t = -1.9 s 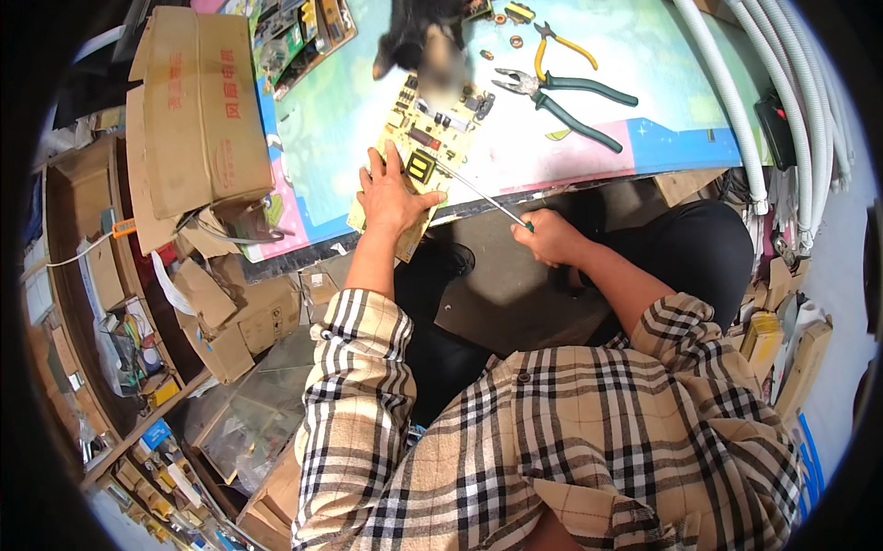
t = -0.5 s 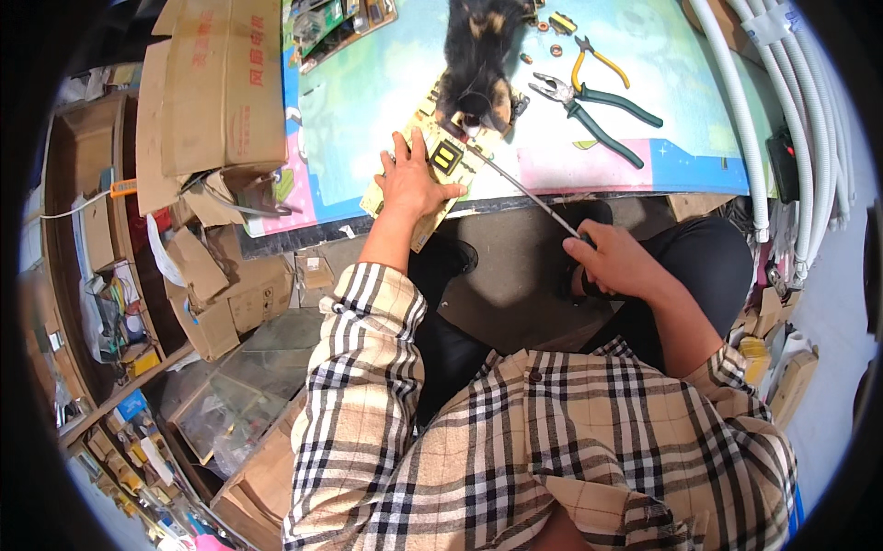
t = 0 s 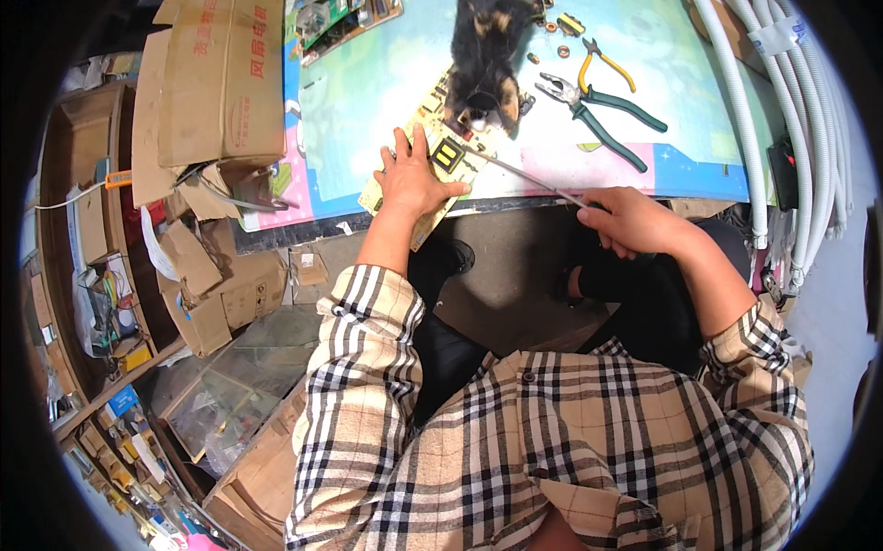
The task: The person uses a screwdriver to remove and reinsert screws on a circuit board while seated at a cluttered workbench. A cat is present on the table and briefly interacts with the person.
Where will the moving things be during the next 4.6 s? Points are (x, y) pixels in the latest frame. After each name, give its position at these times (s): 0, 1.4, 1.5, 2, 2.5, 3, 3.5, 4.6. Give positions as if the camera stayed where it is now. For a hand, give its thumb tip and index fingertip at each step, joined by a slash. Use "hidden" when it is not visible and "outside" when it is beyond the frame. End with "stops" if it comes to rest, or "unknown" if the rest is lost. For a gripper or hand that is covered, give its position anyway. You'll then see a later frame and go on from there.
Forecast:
long green-handled screwdriver: (552, 189) (525, 209) (524, 210) (521, 210) (525, 209) (524, 206) (522, 207) (530, 193)
right hand: (581, 212)/(593, 224) (535, 226)/(551, 239) (532, 225)/(546, 238) (529, 228)/(539, 245) (532, 227)/(540, 248) (531, 225)/(541, 238) (528, 224)/(537, 236) (544, 211)/(558, 233)

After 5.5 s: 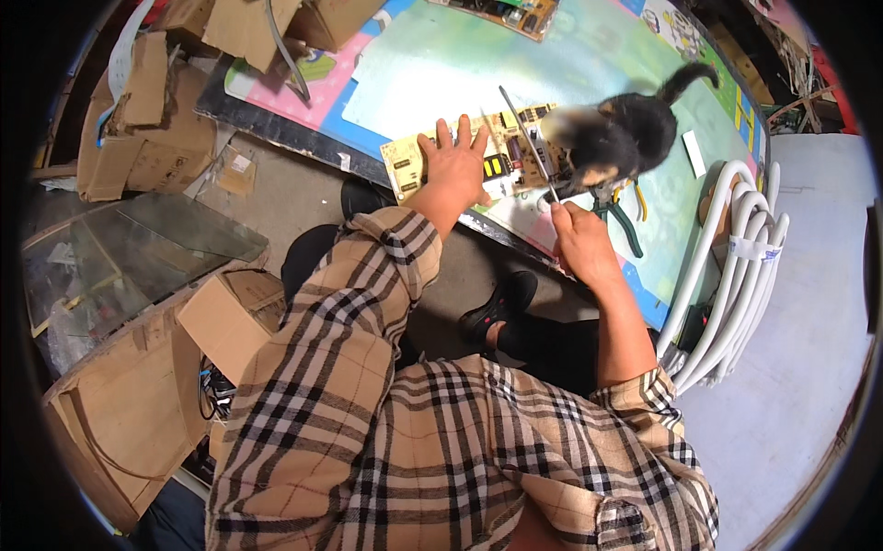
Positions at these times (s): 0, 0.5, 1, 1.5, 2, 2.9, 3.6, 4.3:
large yellow and green circuit board: (490, 154) (480, 155) (471, 155) (468, 154) (473, 154) (474, 152) (473, 151) (464, 161)
long green-handled screwdriver: (544, 171) (524, 239) (514, 243) (508, 203) (528, 219) (505, 231) (499, 237) (503, 238)
right hand: (555, 205)/(554, 229) (531, 271)/(527, 289) (522, 272)/(516, 294) (514, 220)/(512, 231) (527, 245)/(533, 246) (505, 263)/(515, 273) (501, 259)/(505, 269) (503, 274)/(514, 275)

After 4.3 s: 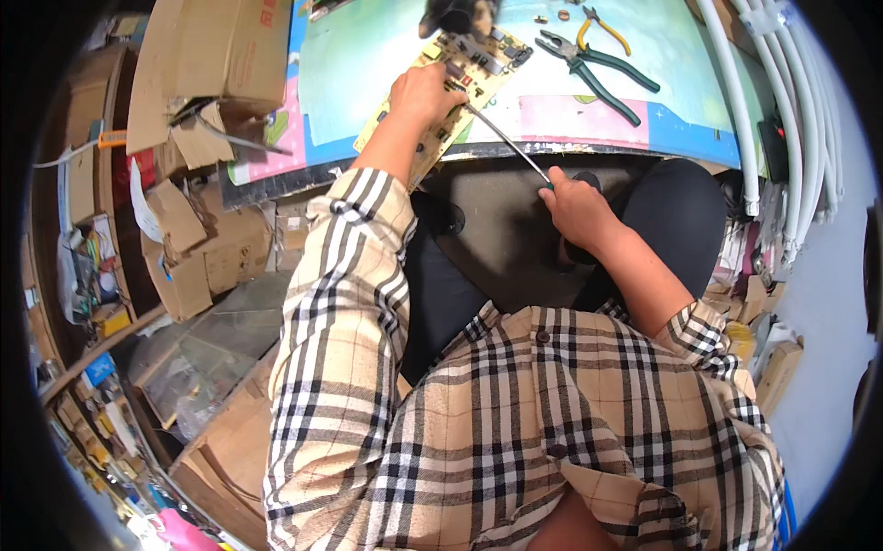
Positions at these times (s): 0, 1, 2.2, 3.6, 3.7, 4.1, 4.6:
large yellow and green circuit board: (448, 110) (459, 93) (460, 106) (457, 106) (457, 107) (461, 104) (465, 102)
long green-handled screwdriver: (527, 158) (544, 154) (567, 140) (553, 137) (552, 136) (554, 153) (549, 156)
left hand: (463, 99)/(439, 83) (435, 71)/(426, 77) (467, 104)/(441, 99) (449, 96)/(452, 68) (450, 98)/(453, 72) (452, 102)/(463, 69) (458, 99)/(466, 70)
right hand: (546, 194)/(560, 190) (566, 193)/(578, 187) (584, 184)/(590, 174) (581, 179)/(590, 165) (581, 179)/(589, 164) (583, 197)/(581, 186) (576, 176)/(559, 182)

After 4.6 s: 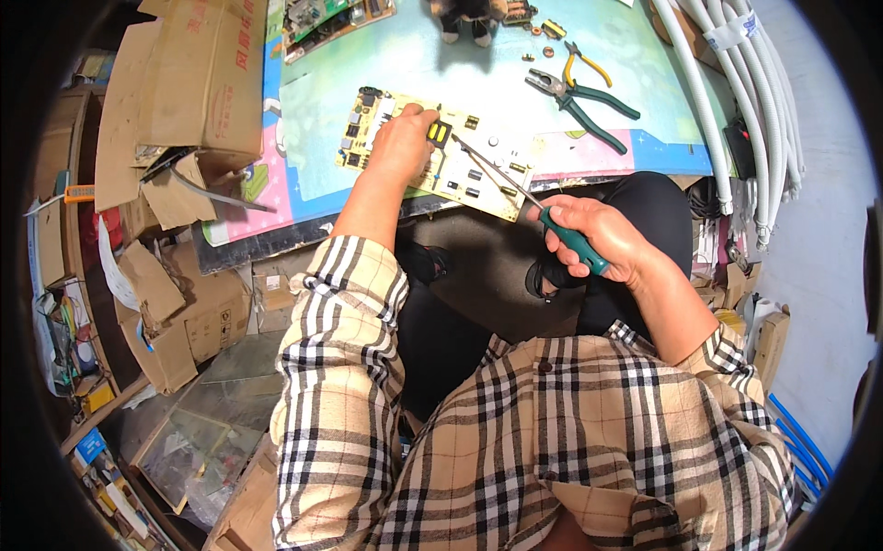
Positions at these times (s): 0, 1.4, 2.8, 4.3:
long green-handled screwdriver: (526, 194) (535, 178) (522, 172) (695, 163)
left hand: (429, 147)/(435, 117) (428, 148)/(434, 117) (435, 148)/(439, 123) (401, 151)/(408, 117)
right hand: (555, 211)/(538, 219) (565, 232)/(544, 193) (551, 233)/(539, 204) (659, 209)/(652, 175)

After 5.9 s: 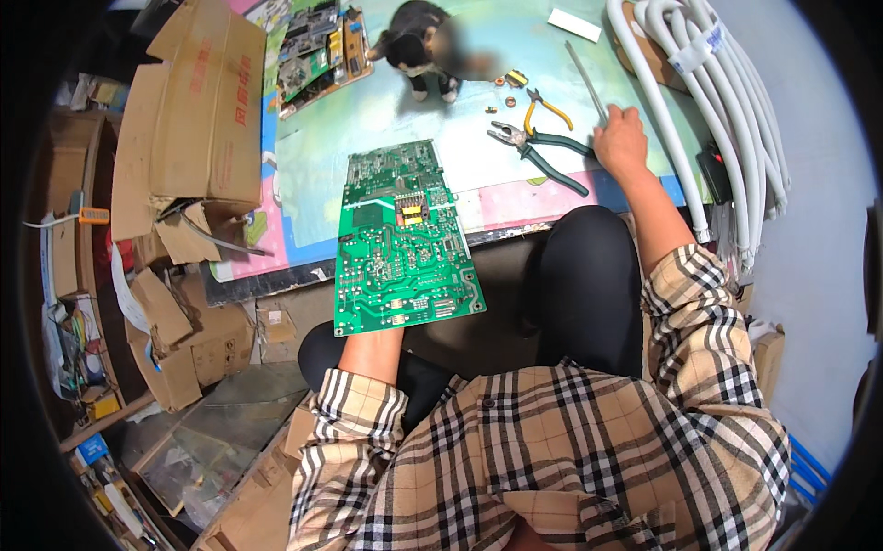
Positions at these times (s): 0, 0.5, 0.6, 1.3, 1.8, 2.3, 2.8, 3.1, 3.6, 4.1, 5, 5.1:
large yellow and green circuit board: (403, 229) (430, 231) (430, 230) (411, 223) (427, 217) (429, 216) (434, 212) (425, 210) (431, 209) (419, 209) (414, 205) (412, 206)
long green-handled screwdriver: (596, 101) (623, 119) stops
yellow-handled cutting pliers: (541, 107) (564, 101) (565, 98) (451, 192) (459, 200) (453, 201) (449, 197) (446, 196) (443, 194) stops
left hand: (391, 203)/(418, 194) (404, 205)/(430, 198) (402, 204)/(428, 196) (399, 213)/(422, 210) (413, 221)/(428, 216) (422, 226)/(431, 213) (422, 214)/(431, 197) (415, 212)/(426, 202) (408, 188)/(428, 192) (402, 203)/(412, 199) (396, 202)/(408, 197) (393, 203)/(405, 199)
right hand: (599, 128)/(610, 112) (571, 115)/(587, 102) (578, 113)/(590, 102) (476, 199)/(488, 193) (495, 207)/(504, 207) (500, 228)/(502, 228) (480, 221)/(476, 214) (479, 215)/(482, 216) (473, 220)/(473, 215) (478, 220)/(476, 221) (462, 207)/(462, 207) (462, 207)/(460, 207)

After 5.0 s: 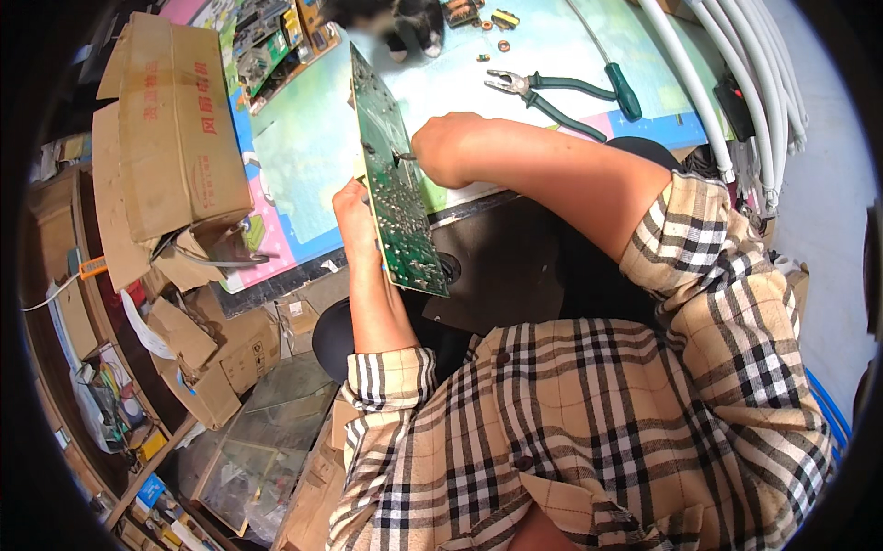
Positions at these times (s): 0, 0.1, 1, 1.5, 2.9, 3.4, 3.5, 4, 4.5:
large yellow and green circuit board: (392, 175) (390, 176) (395, 177) (380, 182) (359, 179) (369, 174) (368, 176) (387, 165) (388, 171)
right hand: (441, 166)/(442, 166) (440, 167)/(440, 166) (426, 170)/(443, 162) (413, 175)/(439, 168) (427, 162)/(445, 157) (423, 165)/(436, 159) (424, 164)/(432, 162) (434, 162)/(438, 156) (436, 166)/(441, 163)

